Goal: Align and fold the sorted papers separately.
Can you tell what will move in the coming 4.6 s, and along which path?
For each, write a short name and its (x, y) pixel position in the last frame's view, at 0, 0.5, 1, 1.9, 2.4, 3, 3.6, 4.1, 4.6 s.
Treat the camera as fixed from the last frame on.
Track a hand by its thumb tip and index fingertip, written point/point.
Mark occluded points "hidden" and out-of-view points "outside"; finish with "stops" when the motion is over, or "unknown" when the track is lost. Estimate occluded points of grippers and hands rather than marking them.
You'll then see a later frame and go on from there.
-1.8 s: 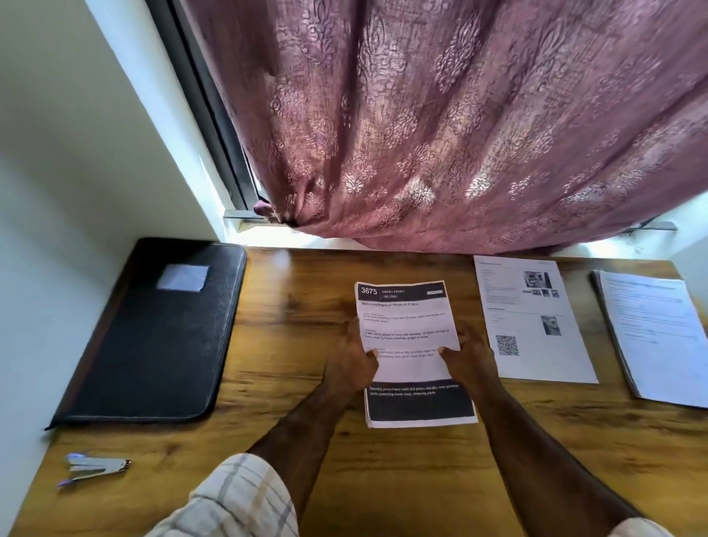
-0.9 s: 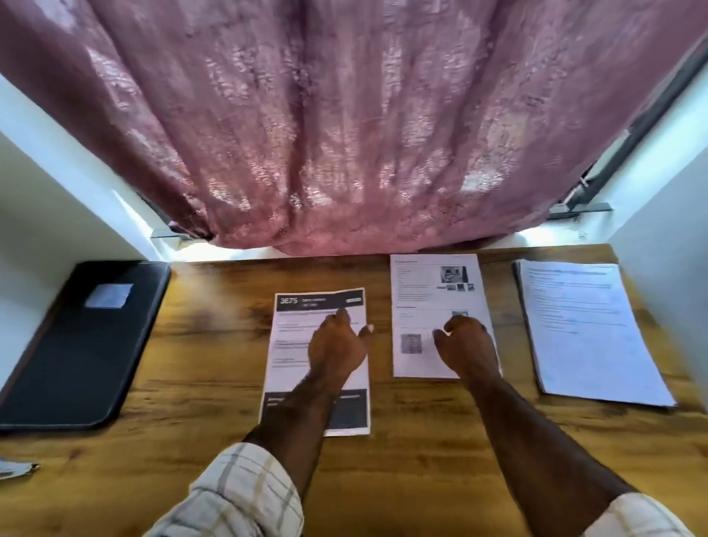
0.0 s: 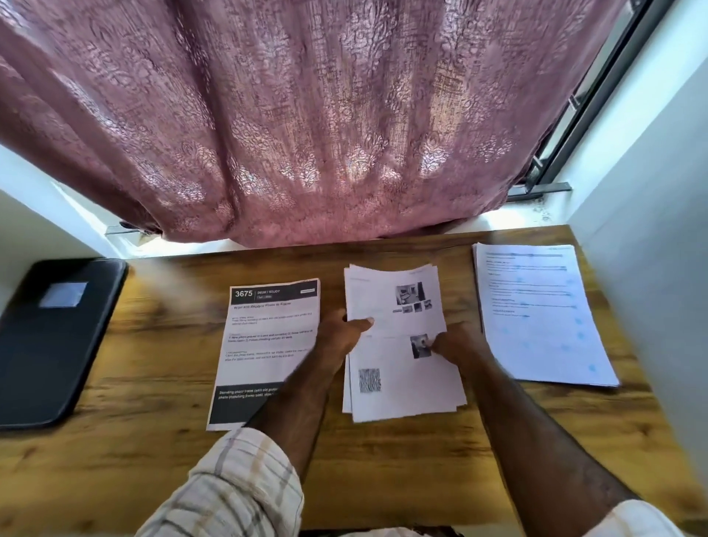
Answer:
paper stack with photos and QR codes: (399, 340) (399, 413) (410, 428) (402, 427) (391, 436) (396, 444) (402, 438) (402, 431) (413, 412)
left hand: (373, 321)/(362, 317) (367, 388)/(358, 375) (388, 398)/(361, 359) (356, 383)/(348, 369) (350, 379)/(322, 352) (405, 385)/(401, 340) (388, 364)/(387, 354) (373, 355)/(374, 338) (358, 338)/(354, 326)
right hand: (429, 341)/(438, 339) (438, 399)/(445, 398) (446, 394)/(453, 392) (444, 369)/(460, 373) (450, 374)/(452, 371) (450, 389)/(461, 369) (438, 370)/(453, 365) (444, 356)/(450, 348) (482, 313)/(479, 311)

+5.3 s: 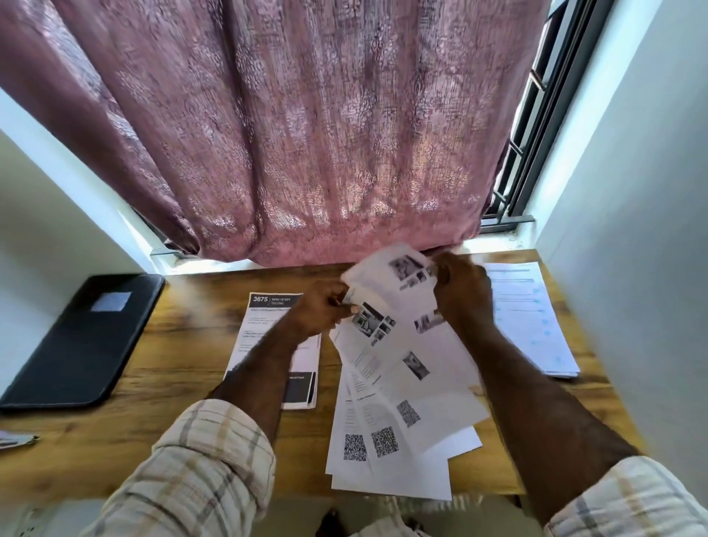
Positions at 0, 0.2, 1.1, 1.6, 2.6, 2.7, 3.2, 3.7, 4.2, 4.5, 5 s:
paper stack with photos and QR codes: (404, 371) (392, 386) (378, 412) (384, 409) (381, 393) (380, 401) (383, 406) (379, 404) (386, 401) (385, 403) (382, 408)
left hand: (355, 309)/(356, 304) (362, 322)/(360, 317) (363, 350)/(361, 337) (369, 361)/(360, 326) (332, 368)/(319, 364) (340, 373)/(326, 368) (384, 379)/(376, 368) (380, 387)/(371, 369) (379, 383)/(368, 363) (380, 383)/(368, 364) (372, 387)/(360, 368)
right hand: (446, 270)/(436, 266) (431, 328)/(422, 329) (415, 374)/(442, 353) (424, 359)/(427, 359) (416, 344)/(415, 345) (411, 357)/(413, 360) (433, 363)/(453, 361) (425, 359)/(438, 355) (439, 337)/(443, 338) (438, 310)/(441, 312) (427, 363)/(436, 349)

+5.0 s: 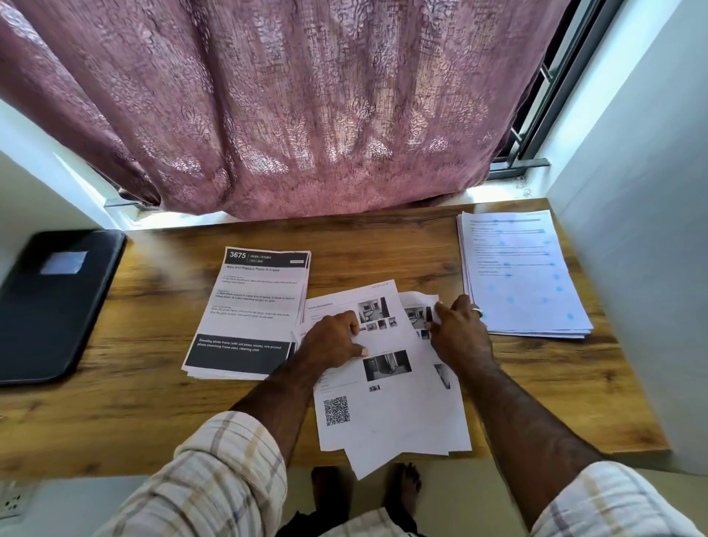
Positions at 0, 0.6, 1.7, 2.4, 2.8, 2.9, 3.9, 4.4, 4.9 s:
paper stack with photos and QR codes: (379, 374) (380, 374) (369, 371) (353, 342) (356, 372) (356, 373) (364, 384) stops
left hand: (369, 353)/(356, 333) (368, 357)/(355, 334) (344, 327)/(328, 303) (280, 273)/(270, 250) (291, 308)/(290, 294) (302, 320)/(289, 305) (364, 361)/(356, 334) (363, 360)/(355, 329) (352, 326)/(344, 323)
right hand: (429, 326)/(438, 311) (440, 314)/(437, 311) (477, 233)/(478, 228) (397, 262)/(396, 258) (390, 345)/(389, 336) (385, 330)/(388, 334) (405, 324)/(425, 298) (414, 316)/(419, 308) (487, 207)/(479, 197)

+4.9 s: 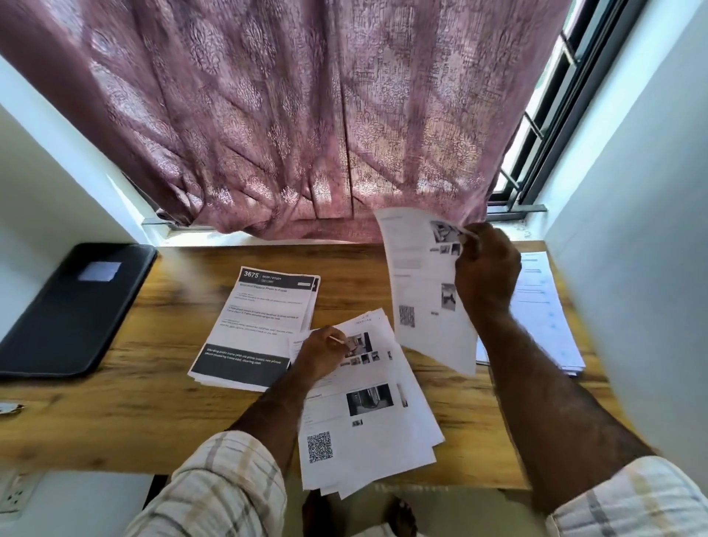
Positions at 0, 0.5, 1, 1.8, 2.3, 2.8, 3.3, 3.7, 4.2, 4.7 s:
paper stack with photos and QR codes: (363, 403) (367, 388) (360, 399) (368, 296) (374, 319) (376, 293) (395, 287) (381, 301) (375, 356) (379, 360)
left hand: (353, 346)/(346, 343) (281, 348)/(291, 382) (319, 367)/(318, 384) (350, 296)/(334, 272) (349, 308)/(345, 277) (358, 297)/(357, 270) (363, 292)/(357, 275) (359, 308)/(355, 293) (356, 347)/(350, 313) (395, 340)/(393, 313)
right hand: (477, 242)/(470, 234) (401, 318)/(394, 313) (373, 351)/(407, 350) (407, 291)/(401, 277) (414, 312)/(410, 296) (393, 307)/(403, 280) (400, 304)/(405, 286) (388, 316)/(399, 302) (410, 367)/(415, 363) (407, 335)/(433, 311)

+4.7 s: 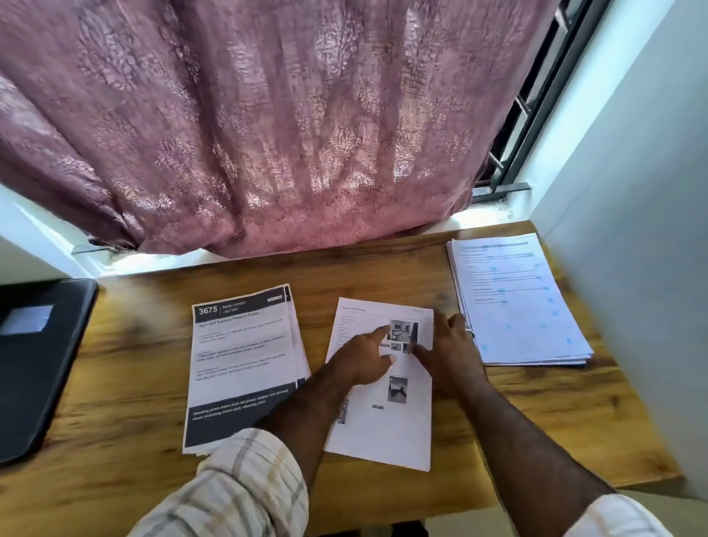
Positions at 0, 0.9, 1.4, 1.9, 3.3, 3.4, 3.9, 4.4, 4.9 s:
left hand: (396, 355)/(389, 323) (385, 318)/(394, 331) (382, 316)/(392, 330) (378, 304)/(392, 326) (397, 334)/(391, 333) (396, 334)/(388, 334) (393, 338)/(381, 320) (394, 338)/(383, 318) (397, 318)/(399, 325)
right hand: (409, 347)/(432, 315) (409, 342)/(423, 310) (414, 341)/(423, 304) (425, 314)/(429, 313) (416, 323)/(425, 301) (415, 322)/(424, 305) (415, 332)/(419, 311) (428, 320)/(434, 308) (418, 345)/(413, 340)

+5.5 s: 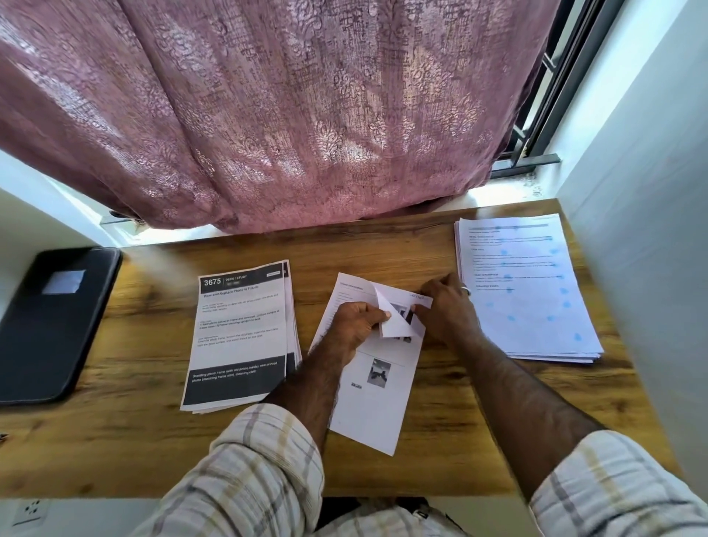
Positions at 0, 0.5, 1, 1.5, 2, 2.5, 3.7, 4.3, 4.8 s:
paper stack with black bands and 3675 heading: (240, 334) (240, 334) (240, 334) (240, 334) (240, 334) (240, 334) (242, 335) (239, 337) (213, 330)
paper stack with photos and QR codes: (370, 359) (368, 360) (369, 360) (369, 360) (368, 360) (368, 360) (341, 332) (332, 336) (327, 342)
left hand: (390, 313)/(386, 317) (389, 321)/(374, 315) (385, 305)/(387, 307) (389, 321)/(376, 311) (387, 325)/(378, 312) (387, 322)/(386, 313) (204, 313)/(188, 322) (216, 317)/(214, 325) (193, 314)/(191, 301)
right hand: (413, 307)/(423, 295) (422, 309)/(425, 298) (408, 338)/(406, 327) (419, 319)/(433, 290) (422, 312)/(424, 311) (409, 333)/(411, 329) (333, 305)/(347, 278) (269, 325)/(279, 321) (303, 322)/(328, 306)

